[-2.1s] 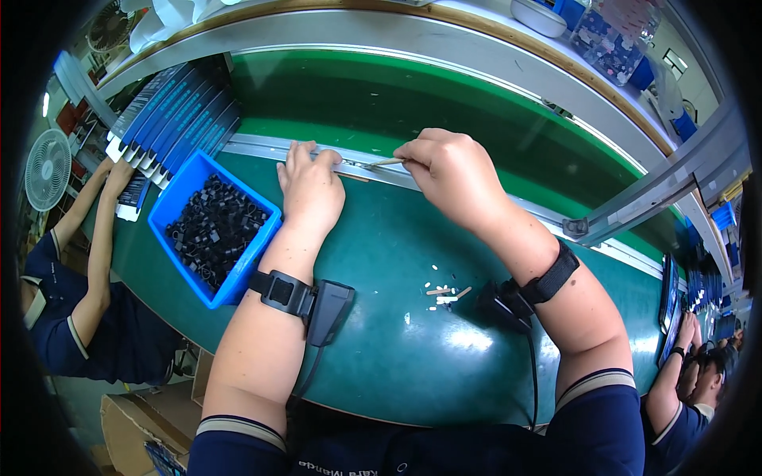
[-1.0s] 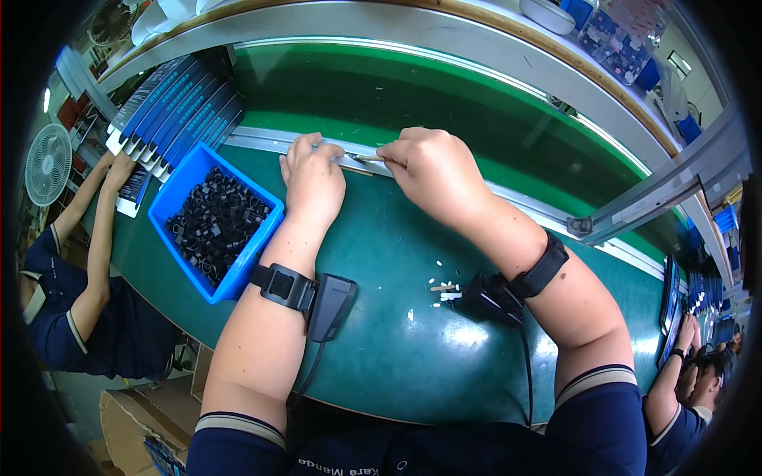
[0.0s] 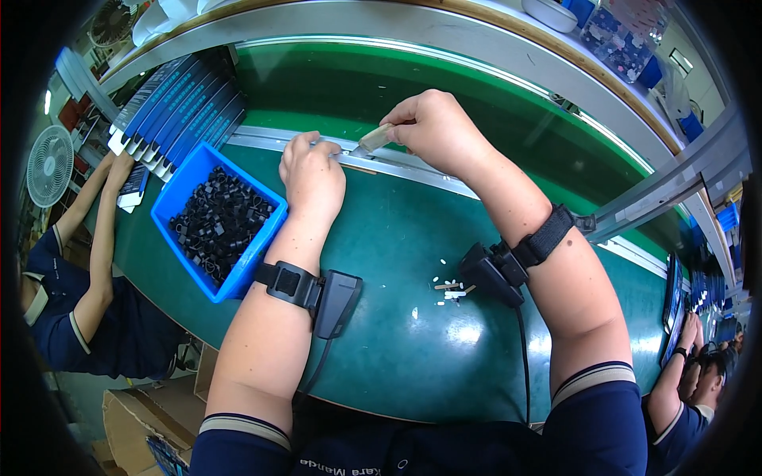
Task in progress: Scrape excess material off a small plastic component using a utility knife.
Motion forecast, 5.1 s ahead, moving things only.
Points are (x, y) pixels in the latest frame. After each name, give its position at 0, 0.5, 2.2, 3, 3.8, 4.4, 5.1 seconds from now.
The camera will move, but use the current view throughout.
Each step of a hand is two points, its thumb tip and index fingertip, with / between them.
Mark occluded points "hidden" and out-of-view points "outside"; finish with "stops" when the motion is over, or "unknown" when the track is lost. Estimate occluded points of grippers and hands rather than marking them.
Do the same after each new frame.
utility knife blade with tape-wrapped handle: (374, 139) (363, 166) (405, 205) (408, 172) (431, 197) (432, 189) (400, 144)
small white plastic piece: hidden hidden (372, 184) (413, 249) stops
right hand: (392, 131)/(386, 123) (383, 184)/(374, 174) (447, 248)/(428, 220) (442, 181)/(432, 168) (463, 189)/(448, 180) (459, 186)/(450, 175) (419, 140)/(417, 139)

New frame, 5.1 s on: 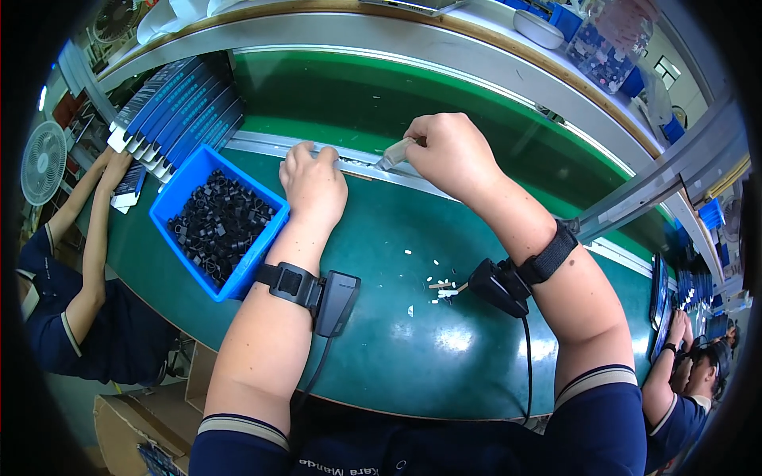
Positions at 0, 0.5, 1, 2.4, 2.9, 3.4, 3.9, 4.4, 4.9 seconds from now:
utility knife blade with tape-wrapped handle: (395, 152) (381, 152) (384, 147) (354, 171) (357, 167) (354, 181) (351, 172) stops
right hand: (414, 148)/(412, 148) (398, 150)/(394, 145) (404, 138)/(399, 131) (370, 184)/(365, 180) (378, 169)/(368, 165) (360, 192)/(350, 171) (360, 177)/(357, 177) (370, 176)/(364, 176) (371, 174)/(363, 177)

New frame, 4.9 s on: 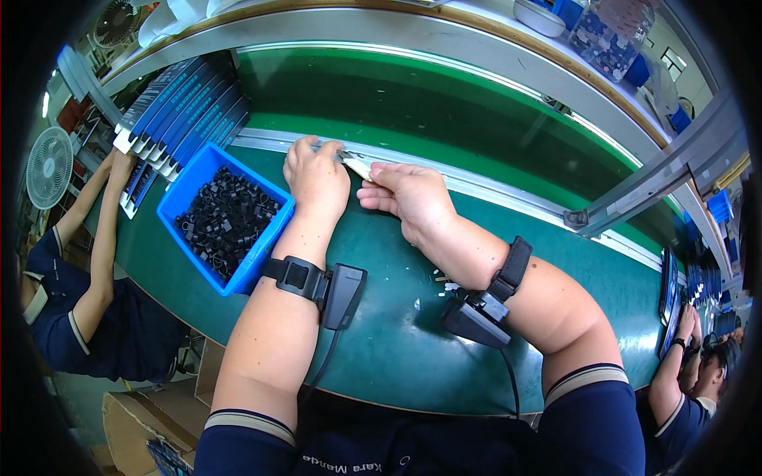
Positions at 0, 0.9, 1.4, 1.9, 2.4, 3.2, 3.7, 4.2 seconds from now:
utility knife blade with tape-wrapped handle: (358, 167) (358, 165) (358, 167) (373, 175) (478, 247) (504, 218) (507, 216) (516, 210)
left hand: (333, 163)/(338, 148) (330, 164)/(340, 152) (329, 165)/(340, 152) (337, 167)/(347, 151) (376, 165)/(381, 155) (358, 166)/(356, 162) (373, 175)/(372, 171) (382, 189)/(387, 179)
right hand: (376, 167)/(369, 171) (375, 163)/(368, 166) (373, 167)/(368, 166) (397, 181)/(388, 175) (518, 249)/(503, 238) (547, 225)/(531, 216) (545, 224)/(532, 214) (552, 218)/(539, 208)

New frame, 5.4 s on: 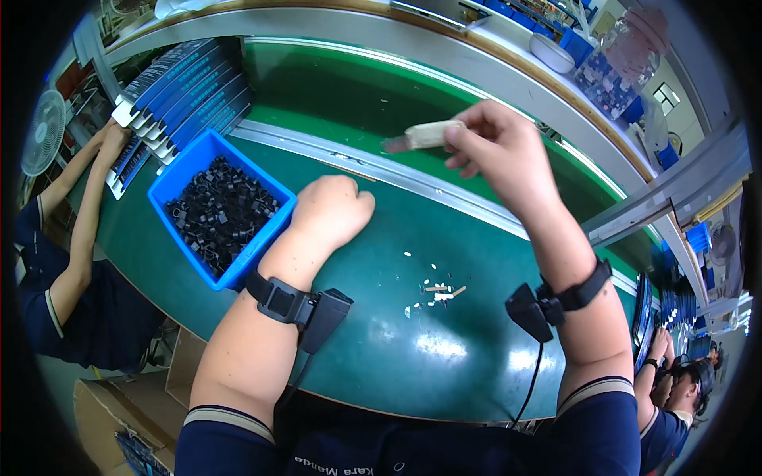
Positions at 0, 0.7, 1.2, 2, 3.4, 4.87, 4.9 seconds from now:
utility knife blade with tape-wrapped handle: (424, 136) (343, 135) (384, 147) (355, 143) (287, 119) (389, 152) (391, 154)
left hand: (360, 191)/(349, 200) (367, 215)/(353, 223) (366, 217)/(354, 221) (367, 214)/(354, 221) (360, 236)/(361, 228) (361, 216)/(348, 222) (360, 216)/(348, 222)
right hand: (450, 131)/(453, 134) (358, 121)/(361, 120) (400, 131)/(396, 131) (376, 130)/(371, 129) (294, 109)/(296, 104) (407, 143)/(405, 144) (412, 144)/(410, 145)

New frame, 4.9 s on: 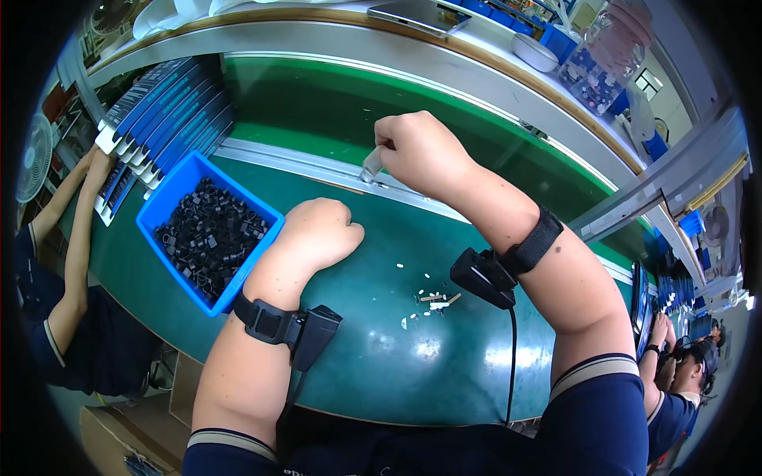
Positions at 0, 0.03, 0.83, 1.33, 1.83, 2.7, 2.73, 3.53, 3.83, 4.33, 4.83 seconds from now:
utility knife blade with tape-wrapped handle: (373, 163) (375, 165) (462, 186) (431, 183) (442, 183) (412, 181) (411, 181) (396, 190) (395, 194) stops
left hand: (349, 229)/(337, 235) (349, 229)/(337, 235) (345, 230)/(332, 236) (344, 230)/(331, 236) (344, 230)/(330, 236) (341, 188)/(348, 181) (341, 189)/(348, 182) (342, 190)/(351, 180) stops
right hand: (391, 153)/(389, 153) (396, 154)/(394, 154) (482, 178)/(484, 178) (449, 178)/(451, 177) (461, 180)/(457, 175) (428, 188)/(420, 177) (427, 188)/(419, 178) (418, 181)/(407, 187) (419, 188)/(407, 191) (422, 197)/(411, 195) (421, 198)/(411, 200)

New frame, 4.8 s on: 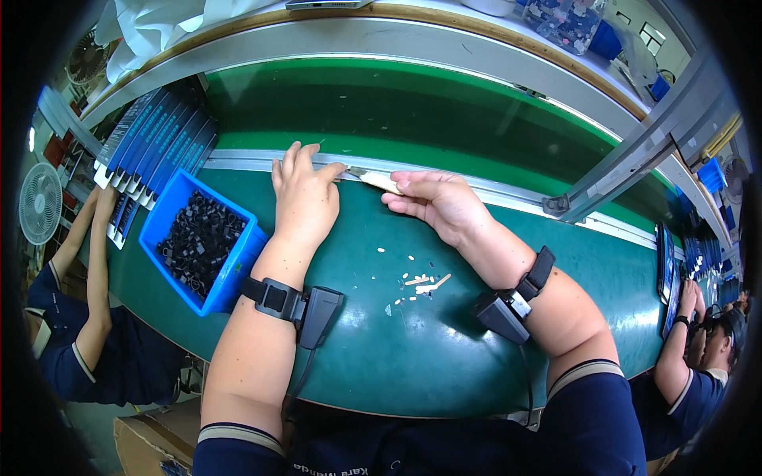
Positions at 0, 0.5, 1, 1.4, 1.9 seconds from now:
utility knife blade with tape-wrapped handle: (377, 180) (371, 178) (377, 186) (421, 211) (457, 252)
left hand: (322, 184)/(338, 168) (322, 181)/(334, 168) (326, 183)/(337, 170) (356, 205)/(368, 195) (393, 260)/(391, 254)
right hand: (403, 177)/(395, 180) (395, 174)/(387, 176) (402, 191)/(393, 185) (458, 215)/(444, 206) (492, 257)/(480, 247)

